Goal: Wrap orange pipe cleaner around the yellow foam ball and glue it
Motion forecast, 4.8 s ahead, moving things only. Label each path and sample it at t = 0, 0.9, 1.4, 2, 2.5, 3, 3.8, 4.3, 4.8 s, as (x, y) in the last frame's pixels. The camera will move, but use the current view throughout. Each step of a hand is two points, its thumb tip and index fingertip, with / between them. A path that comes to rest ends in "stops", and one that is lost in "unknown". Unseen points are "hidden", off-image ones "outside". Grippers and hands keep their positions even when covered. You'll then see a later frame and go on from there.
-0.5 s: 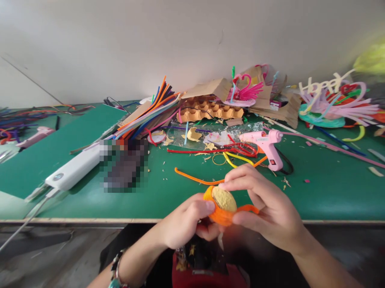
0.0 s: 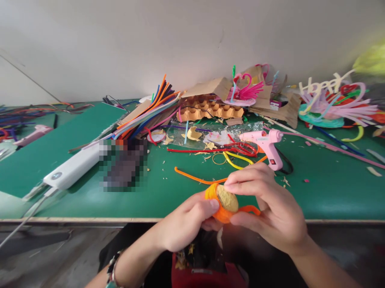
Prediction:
yellow foam ball with orange pipe cleaner wrap: (223, 202) (218, 193) (219, 190) (218, 188) (217, 187) (218, 185) (205, 171) (201, 168) (202, 168)
pink hot glue gun: (265, 143) (265, 143) (265, 143) (265, 143) (265, 143) (265, 143) (268, 139) (275, 160) (268, 161)
left hand: (223, 201)/(215, 215) (214, 197)/(220, 194) (216, 195)/(217, 196) (214, 195)/(215, 197) (216, 194)/(216, 198) (217, 194)/(219, 195) (202, 174)/(213, 179) (197, 171)/(205, 179) (200, 170)/(208, 181)
right hand: (228, 217)/(227, 195) (223, 212)/(222, 189) (221, 198)/(220, 186) (220, 198)/(218, 184) (231, 195)/(222, 198) (231, 202)/(221, 201) (268, 150)/(267, 145) (248, 171)/(277, 185) (255, 166)/(265, 176)

